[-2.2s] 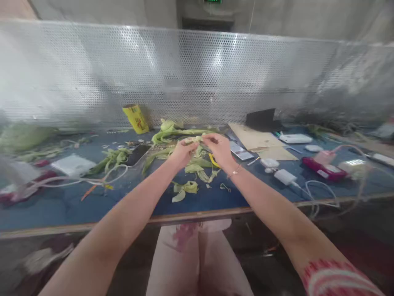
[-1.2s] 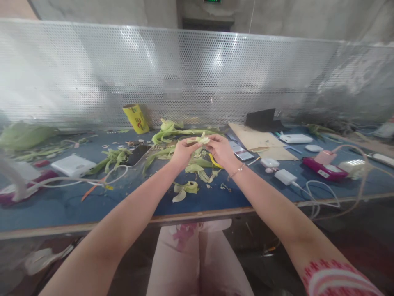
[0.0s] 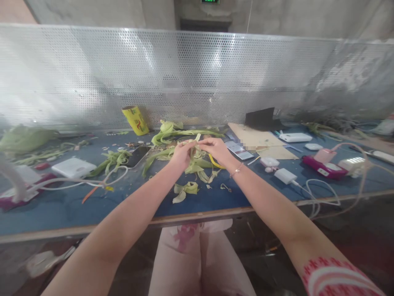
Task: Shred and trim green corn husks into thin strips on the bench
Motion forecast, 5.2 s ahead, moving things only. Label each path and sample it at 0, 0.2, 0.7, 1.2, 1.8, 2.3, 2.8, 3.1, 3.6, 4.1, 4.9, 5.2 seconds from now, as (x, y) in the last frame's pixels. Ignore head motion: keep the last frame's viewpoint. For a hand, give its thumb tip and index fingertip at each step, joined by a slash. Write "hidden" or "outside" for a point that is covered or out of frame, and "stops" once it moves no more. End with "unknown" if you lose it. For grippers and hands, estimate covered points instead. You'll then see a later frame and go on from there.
folded pale green corn husk piece: (197, 141) (199, 141) (198, 147) (198, 147) (197, 146) (188, 140) (196, 145) (197, 147) (197, 145) (196, 149) (182, 136) (179, 136)
left hand: (197, 142)/(192, 144) (199, 144)/(195, 145) (203, 146)/(199, 148) (202, 145)/(198, 148) (199, 146)/(199, 148) (192, 138)/(187, 133) (198, 148)/(201, 144) (198, 148)/(201, 145) (198, 146)/(202, 145) (205, 155)/(202, 153) (189, 140)/(178, 143) (185, 139)/(176, 142)
right hand: (198, 146)/(198, 146) (202, 143)/(202, 137) (201, 146)/(200, 146) (202, 149)/(203, 149) (201, 147)/(198, 147) (201, 147)/(202, 147) (201, 147)/(202, 145) (202, 146)/(203, 147) (201, 146)/(198, 148) (199, 151)/(199, 151) (206, 157)/(206, 157) (206, 154)/(206, 157)

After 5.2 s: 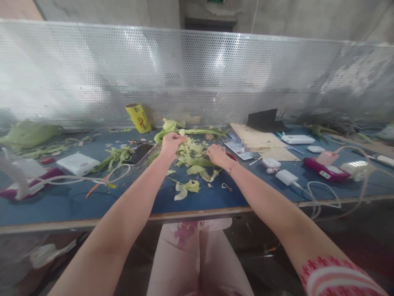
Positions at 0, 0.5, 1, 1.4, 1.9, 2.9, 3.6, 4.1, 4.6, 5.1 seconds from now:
folded pale green corn husk piece: (182, 134) (188, 137) (196, 140) (199, 140) (203, 143) (207, 142) (202, 141) (205, 149) (203, 145) (204, 145)
thin corn husk strip: (207, 151) (213, 137) (214, 142) (201, 133) hidden hidden hidden hidden hidden hidden
left hand: (187, 137)/(178, 140) (192, 140)/(186, 143) (200, 143)/(192, 146) (202, 144)/(193, 146) (201, 146)/(201, 148) (206, 146)/(203, 141) (202, 142)/(201, 141) (208, 153)/(208, 143) (202, 146)/(198, 139) (204, 145)/(199, 141)
right hand: (208, 153)/(207, 156) (212, 136)/(213, 134) (213, 138)/(206, 134) (205, 143)/(212, 152) (202, 144)/(210, 151) (207, 146)/(215, 151) (207, 144)/(208, 142) (208, 149)/(197, 146) (207, 147)/(213, 152) (208, 149)/(214, 149)

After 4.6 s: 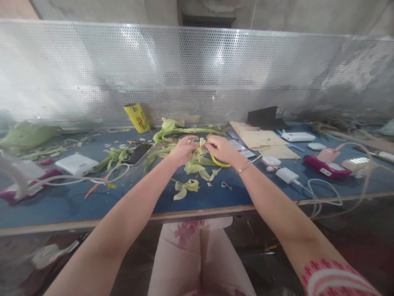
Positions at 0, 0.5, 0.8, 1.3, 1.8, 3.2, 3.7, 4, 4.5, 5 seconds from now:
right hand: (206, 146)/(213, 151) (207, 148)/(213, 148) (208, 147)/(211, 146) (206, 145)/(219, 146) (206, 146)/(216, 147) (203, 151)/(203, 144) (203, 151)/(205, 147) stops

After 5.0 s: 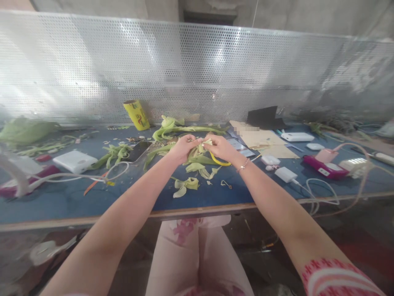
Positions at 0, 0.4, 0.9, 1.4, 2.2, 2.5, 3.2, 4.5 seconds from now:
folded pale green corn husk piece: (206, 144) (205, 144) (205, 142) (205, 141) (200, 137) stops
left hand: (204, 138)/(194, 142) (203, 139)/(194, 142) (206, 145)/(209, 142) (204, 145)/(204, 142) (203, 139)/(202, 143) (203, 140)/(201, 145) (199, 139)/(197, 144) (200, 137)/(198, 142)
right hand: (202, 145)/(205, 148) (201, 146)/(205, 149) (206, 143)/(207, 146) (205, 145)/(207, 147) (207, 141)/(206, 141) stops

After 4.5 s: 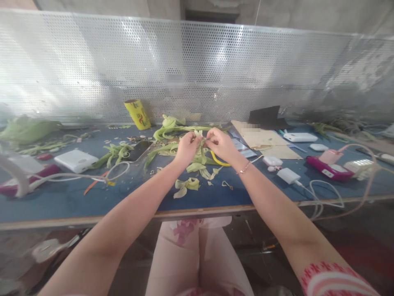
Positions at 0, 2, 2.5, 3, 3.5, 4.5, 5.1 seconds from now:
left hand: (201, 137)/(199, 142) (205, 142)/(203, 139) (207, 140)/(205, 143) (207, 139)/(204, 142) (209, 140)/(206, 144) (207, 145)/(205, 144) (207, 145)/(204, 145)
right hand: (207, 143)/(208, 140) (204, 139)/(210, 143) (207, 134)/(209, 141) (208, 139)/(207, 138) (207, 141)/(207, 142) stops

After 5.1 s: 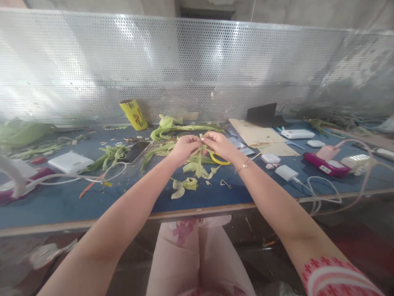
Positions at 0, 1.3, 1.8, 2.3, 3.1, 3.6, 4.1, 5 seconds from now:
right hand: (202, 140)/(205, 144) (203, 141)/(203, 142) (204, 143)/(202, 144) (205, 139)/(205, 143) (210, 137)/(208, 137) (207, 140)/(203, 138) (206, 138)/(199, 138) (205, 137)/(203, 137)

